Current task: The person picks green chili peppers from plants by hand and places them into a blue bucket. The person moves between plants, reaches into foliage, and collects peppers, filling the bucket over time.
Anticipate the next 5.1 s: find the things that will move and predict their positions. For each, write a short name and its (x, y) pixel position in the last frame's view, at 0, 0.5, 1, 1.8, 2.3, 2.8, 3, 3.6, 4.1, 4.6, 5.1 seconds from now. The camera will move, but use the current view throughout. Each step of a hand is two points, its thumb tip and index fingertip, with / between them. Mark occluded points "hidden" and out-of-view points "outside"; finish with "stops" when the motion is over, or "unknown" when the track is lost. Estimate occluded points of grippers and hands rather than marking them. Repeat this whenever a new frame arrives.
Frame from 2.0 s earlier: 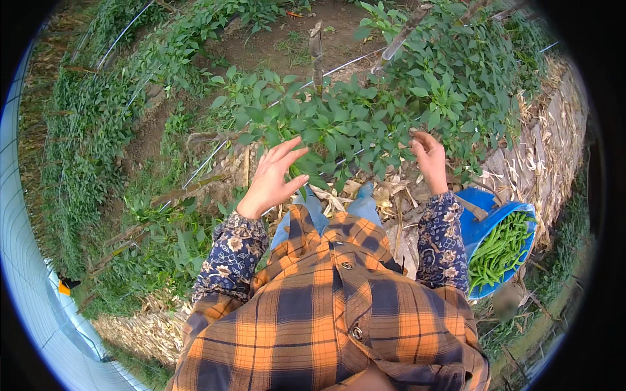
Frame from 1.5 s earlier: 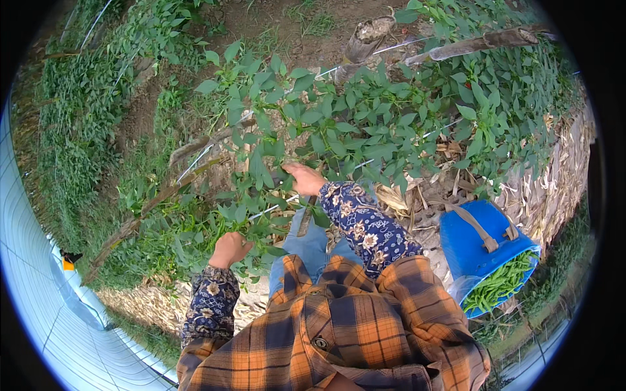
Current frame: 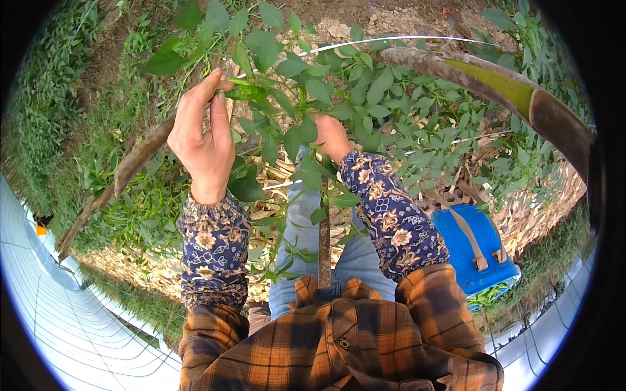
bunch of green chili peppers: (245, 91) (185, 237) hidden hidden (302, 273) (453, 254) (483, 259) (474, 268) (478, 268) (505, 331) hidden
left hand: (212, 99)/(212, 76) (147, 223)/(137, 213) (315, 124)/(315, 118) (253, 131)/(260, 133) (172, 360)/(210, 319) (453, 251)/(456, 231) (340, 72)/(334, 74) (312, 85)/(314, 77) (321, 62)/(314, 49) (314, 76)/(304, 50) (299, 99)/(286, 84)
right hand: (309, 131)/(311, 125) (316, 121)/(314, 108) (312, 118)/(314, 109) (303, 130)/(306, 126) (345, 296)/(392, 252) (440, 263)/(449, 246) (472, 258)/(474, 251) (468, 265)/(470, 259) (470, 265)/(471, 259) (503, 322)/(502, 325) (446, 201)/(454, 188)

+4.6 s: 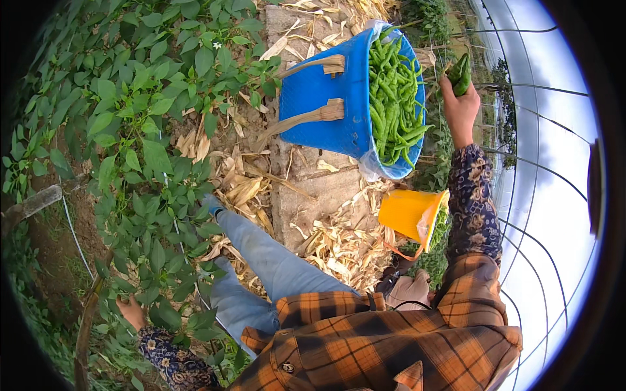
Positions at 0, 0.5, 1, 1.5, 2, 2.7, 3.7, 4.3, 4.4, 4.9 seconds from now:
bunch of green chili peppers: hidden hidden (122, 283) (122, 283) (122, 283) (123, 286) (99, 299) (160, 282) (154, 281) (185, 270)
left hand: (130, 293)/(116, 293) (143, 310)/(137, 313) (132, 293)/(133, 290) (173, 299)/(167, 299) (154, 297)/(136, 285) (145, 286)/(143, 282) (146, 305)/(143, 310) (227, 278)/(207, 258) (225, 273)/(223, 268) (223, 260)/(226, 260)
right hand: (438, 80)/(445, 77) (193, 232)/(181, 219) (191, 333)/(175, 322) (199, 325)/(179, 309) (184, 287)/(181, 283) (175, 282)/(177, 281) (154, 272)/(132, 238) (188, 276)/(181, 275) (172, 259)/(164, 258) (177, 185)/(183, 182)

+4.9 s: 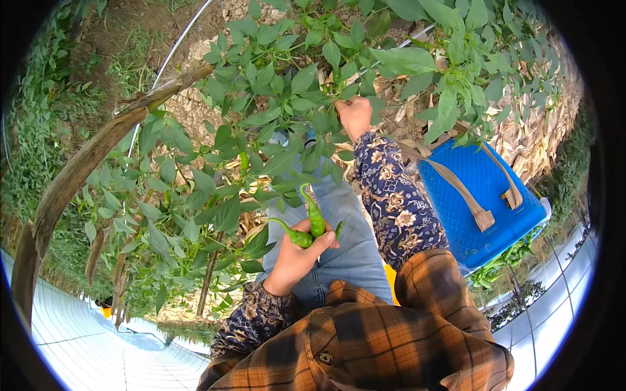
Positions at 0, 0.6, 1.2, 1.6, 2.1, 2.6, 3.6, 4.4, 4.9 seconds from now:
bunch of green chili peppers: (308, 227) (281, 234) (269, 248) (270, 234) (312, 195) (344, 142) (317, 170) (307, 193) (308, 195)
long green chili pepper: hidden hidden (363, 87) (360, 180) hidden hidden hidden hidden hidden
left hand: (330, 234)/(331, 236) (308, 243)/(309, 240) (305, 250)/(307, 248) (312, 222)/(313, 200) (337, 217)/(333, 205) (317, 170)/(315, 142) (322, 187)/(323, 176) (330, 207)/(329, 194) (333, 211)/(332, 198)
right hand: (338, 101)/(344, 104) (363, 76)/(366, 71) (404, 95)/(399, 100) (422, 163)/(412, 167) (392, 117)/(401, 108) (332, 139)/(336, 137) (382, 71)/(371, 66) (368, 59)/(365, 54) (367, 62)/(371, 57)

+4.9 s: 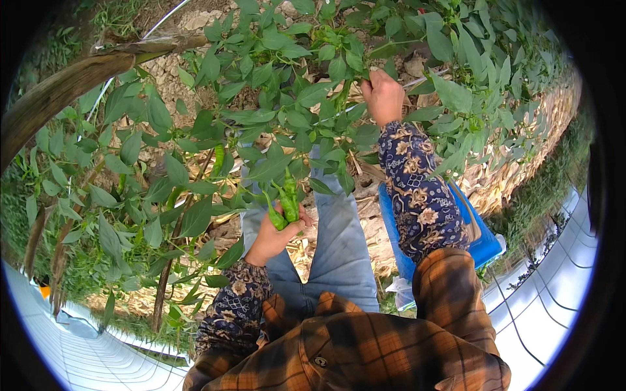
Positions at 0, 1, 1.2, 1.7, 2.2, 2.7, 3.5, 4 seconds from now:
bunch of green chili peppers: (284, 205) (276, 192) (280, 197) (268, 202) (249, 202) (268, 213) (272, 213) (277, 213)
leafy pepper branch: hidden hidden hidden hidden hidden (317, 33) (411, 52) hidden
left hand: (301, 224)/(302, 210) (302, 220)/(307, 201) (301, 226)/(311, 193) (299, 232)/(307, 204) (275, 227)/(274, 193) (290, 240)/(298, 197) (287, 240)/(298, 197) (294, 240)/(307, 202)
right hand: (367, 79)/(371, 76) (357, 64)/(365, 56) (352, 39)/(352, 31) (366, 7)/(367, 16) (271, 100)/(272, 104) (305, 42)/(313, 28) (382, 55)/(385, 38) (312, 34)/(316, 18)

